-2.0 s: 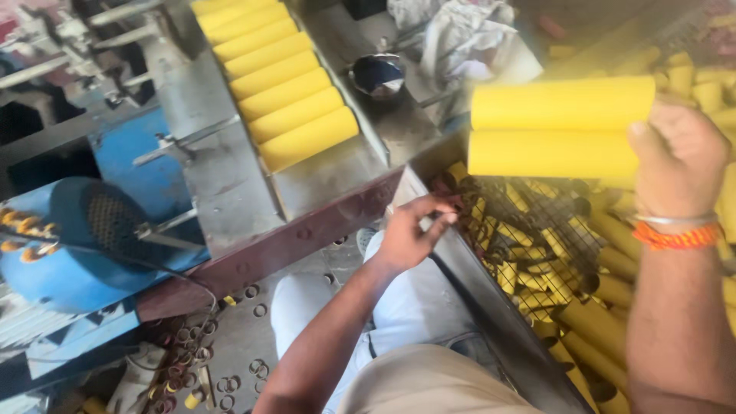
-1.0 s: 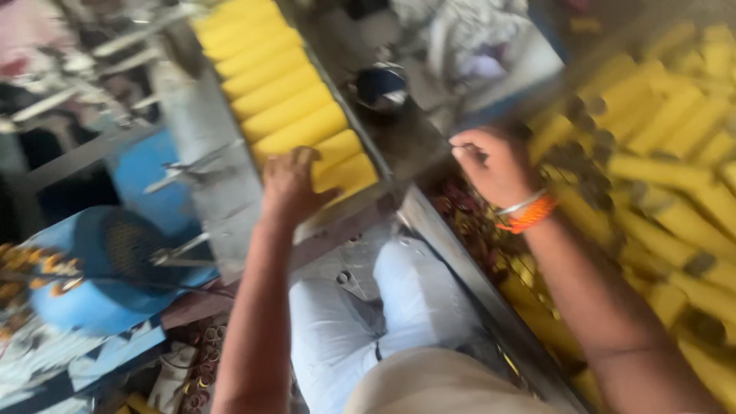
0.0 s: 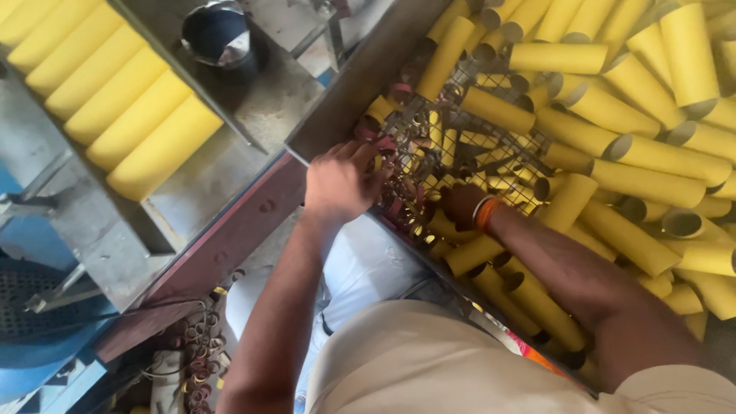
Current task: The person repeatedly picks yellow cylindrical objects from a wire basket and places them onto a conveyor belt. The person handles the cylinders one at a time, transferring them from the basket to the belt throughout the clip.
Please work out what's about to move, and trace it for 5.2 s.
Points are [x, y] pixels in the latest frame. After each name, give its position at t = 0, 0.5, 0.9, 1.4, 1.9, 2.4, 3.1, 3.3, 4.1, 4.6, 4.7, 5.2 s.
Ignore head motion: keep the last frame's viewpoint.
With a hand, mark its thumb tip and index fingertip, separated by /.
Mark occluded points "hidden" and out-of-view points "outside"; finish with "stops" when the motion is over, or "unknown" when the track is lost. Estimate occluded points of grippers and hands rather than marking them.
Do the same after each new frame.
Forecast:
pair of yellow cardboard tubes: [462, 241] [427, 130] [289, 168] [194, 175] [202, 171] [134, 149] stops
pair of yellow cardboard tubes: hidden hidden hidden hidden hidden hidden [499, 214] [463, 186] [208, 166] [197, 181] [183, 182] [120, 158]
left hand: [383, 173]/[374, 151] [363, 210]/[339, 167] [267, 254]/[208, 228] [234, 224]/[107, 164] [243, 199]/[172, 138] [397, 200]/[390, 156] [391, 196]/[380, 163] [394, 190]/[379, 152] [224, 251]/[138, 226] [242, 215]/[172, 155] [241, 208]/[162, 154] [388, 204]/[379, 162]
right hand: [458, 226]/[430, 208] [492, 98]/[499, 90] [356, 114]/[350, 100] [219, 117]/[232, 103] [376, 88]/[374, 73] [448, 246]/[441, 225] [474, 173]/[489, 172] [461, 154]/[467, 133] [240, 100]/[227, 69] [324, 105]/[321, 89] [407, 112]/[408, 99] [483, 257]/[479, 236]

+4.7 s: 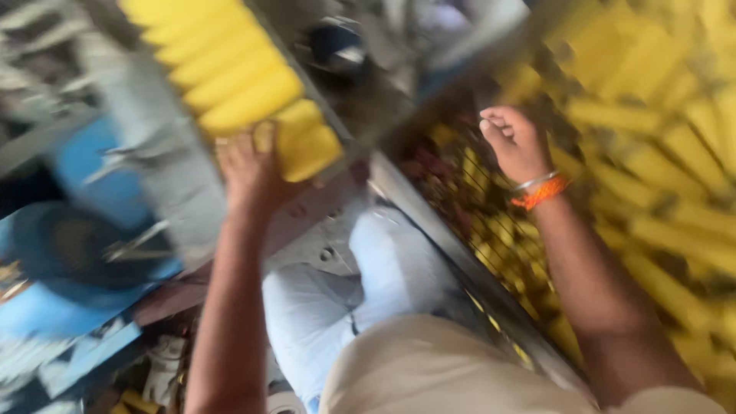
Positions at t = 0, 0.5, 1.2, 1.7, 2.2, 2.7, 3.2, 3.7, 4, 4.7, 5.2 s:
pair of yellow cardboard tubes: [287, 144] [188, 44] stops
pair of yellow cardboard tubes: hidden hidden [512, 185] [382, 122] [341, 142] [294, 146] [269, 143] [249, 119] stops
pair of yellow cardboard tubes: hidden hidden hidden hidden hidden hidden hidden hidden hidden [497, 106] [300, 151]
left hand: [319, 181]/[270, 118] [453, 203]/[452, 165] [448, 201]/[442, 174] [352, 244]/[337, 231] [328, 241]/[309, 233] [318, 186]/[270, 113] [339, 168]/[314, 111] [451, 177]/[449, 154] [453, 180]/[444, 164] [427, 218]/[415, 207] [320, 213]/[259, 181]
right hand: [484, 128]/[485, 118] [505, 284]/[503, 264] [554, 173]/[548, 154] [440, 98]/[453, 64] [389, 119]/[395, 86] [351, 114]/[333, 107] [532, 196]/[529, 187] [446, 175]/[447, 169] [464, 179]/[457, 172] [576, 89]/[591, 51] [351, 104]/[343, 80]

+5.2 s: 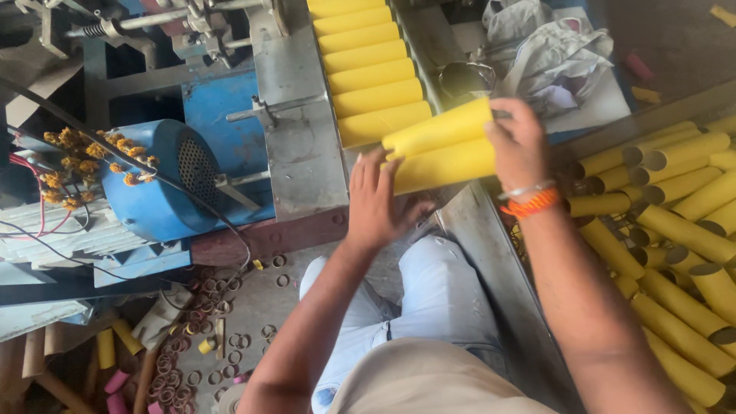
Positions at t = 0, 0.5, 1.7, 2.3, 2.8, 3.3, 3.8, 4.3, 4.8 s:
pair of yellow cardboard tubes: [439, 147] [408, 157] [386, 98] stops
pair of yellow cardboard tubes: hidden hidden hidden [610, 191] [461, 161] [402, 149] [391, 116] stops
left hand: [429, 205]/[398, 158] [409, 190]/[394, 129] [527, 237]/[527, 217] [520, 212]/[517, 207] [392, 201]/[374, 188] [397, 189]/[386, 125] [512, 221]/[520, 173] [534, 255]/[533, 228] [533, 252]/[532, 222]
right hand: [486, 128]/[488, 107] [548, 169]/[549, 160] [527, 282]/[525, 257] [679, 199]/[677, 184] [516, 145]/[516, 127] [494, 147]/[490, 136] [579, 288]/[577, 281] [545, 266]/[549, 260] [576, 248]/[595, 247]

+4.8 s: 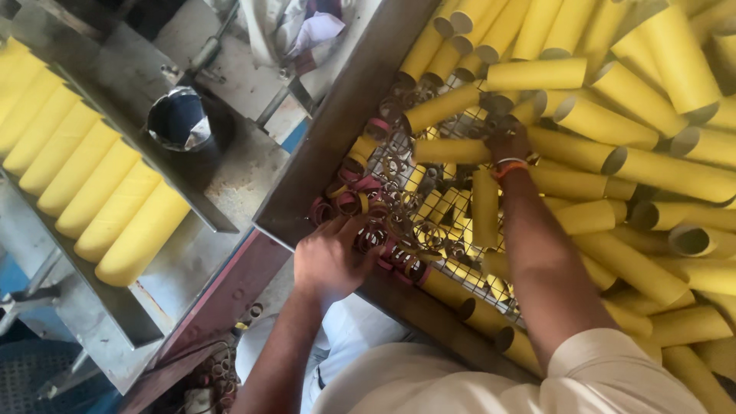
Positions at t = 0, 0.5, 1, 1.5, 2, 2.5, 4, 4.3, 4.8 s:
pair of yellow cardboard tubes: hidden [478, 208] [369, 196] [154, 242] [107, 222] stops
yellow cardboard tube: hidden hidden hidden hidden hidden hidden [193, 238] [179, 236] [121, 228]
yellow cardboard tube: hidden hidden hidden hidden hidden hidden [216, 312] [186, 282] [203, 253]
left hand: [381, 249]/[365, 215] [380, 248]/[364, 215] [353, 262]/[308, 203] [224, 257]/[131, 205] [289, 239]/[237, 193] [367, 242]/[357, 205] [233, 239]/[180, 203] [194, 242]/[158, 210] [222, 250]/[198, 209]
right hand: [482, 137]/[502, 120] [478, 159]/[472, 151] [438, 124]/[425, 91] [178, 198]/[165, 187] [468, 167]/[469, 163] [457, 192]/[455, 171] [274, 238]/[232, 189] [223, 220]/[193, 195] [269, 200]/[262, 171]

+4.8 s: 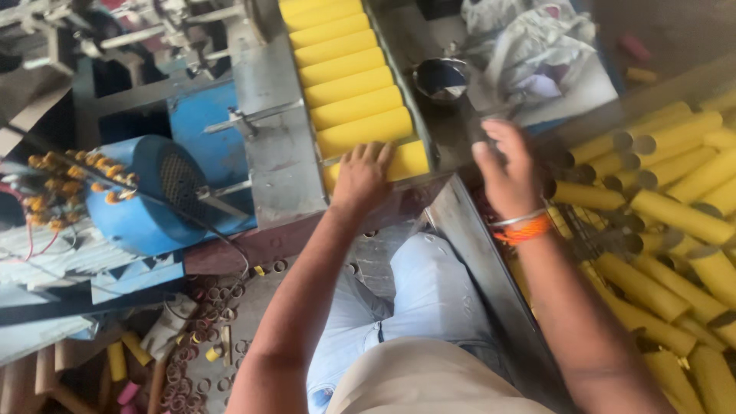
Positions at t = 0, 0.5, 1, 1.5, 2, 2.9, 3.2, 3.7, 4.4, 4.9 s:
yellow cardboard tube: [377, 167] [337, 79] stops
pair of yellow cardboard tubes: hidden hidden hidden [529, 268] [482, 142] [349, 114] stops
pair of yellow cardboard tubes: hidden hidden hidden hidden hidden hidden hidden hidden [521, 173] [370, 159]
left hand: [384, 175]/[395, 136] [500, 221]/[502, 188] [511, 234]/[511, 217] [505, 249]/[510, 239] [444, 239]/[422, 222] [478, 209]/[480, 163] [513, 244]/[514, 211] [507, 233]/[510, 210] [430, 241]/[425, 241] [402, 196]/[370, 122]
right hand: [480, 151]/[488, 129] [525, 257]/[523, 250] [514, 265]/[500, 255] [547, 246]/[537, 233] [556, 129]/[572, 97] [565, 265]/[565, 256] [539, 268]/[532, 252] [514, 266]/[507, 257] [594, 162]/[605, 130] [409, 133]/[409, 114]

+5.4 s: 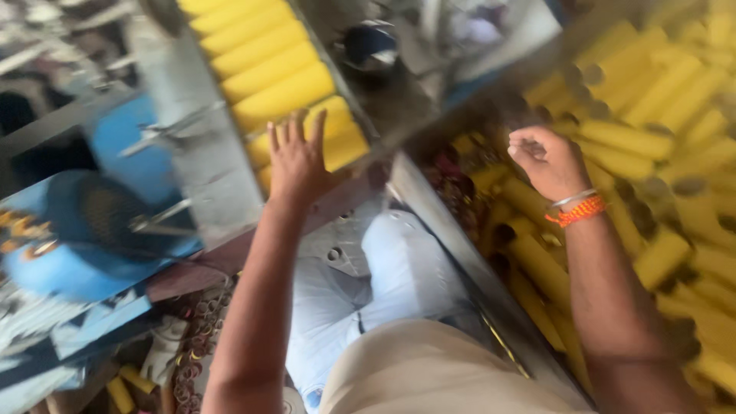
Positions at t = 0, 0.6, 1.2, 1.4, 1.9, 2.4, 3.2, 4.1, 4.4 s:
pair of yellow cardboard tubes: [313, 144] [285, 115] stops
yellow cardboard tube: hidden hidden hidden [498, 148] [365, 172] [305, 178] [290, 105] stops
yellow cardboard tube: hidden hidden hidden [511, 183] [463, 180] [420, 182] [296, 160] [290, 125] [290, 125]
pair of yellow cardboard tubes: hidden hidden hidden hidden hidden hidden hidden [531, 240] [521, 198]
left hand: [357, 176]/[325, 106] [471, 195]/[468, 164] [473, 193]/[465, 172] [472, 196]/[467, 166] [404, 184]/[385, 127] [360, 174]/[335, 135] [370, 162]/[356, 131] [455, 163]/[459, 155] [459, 181]/[463, 161]
right hand: [513, 148]/[514, 138] [491, 183]/[491, 172] [465, 179]/[463, 170] [533, 151]/[529, 143] [518, 160]/[517, 124] [469, 167]/[468, 135] [492, 193]/[498, 172] [537, 204]/[533, 186] [549, 174]/[550, 144]

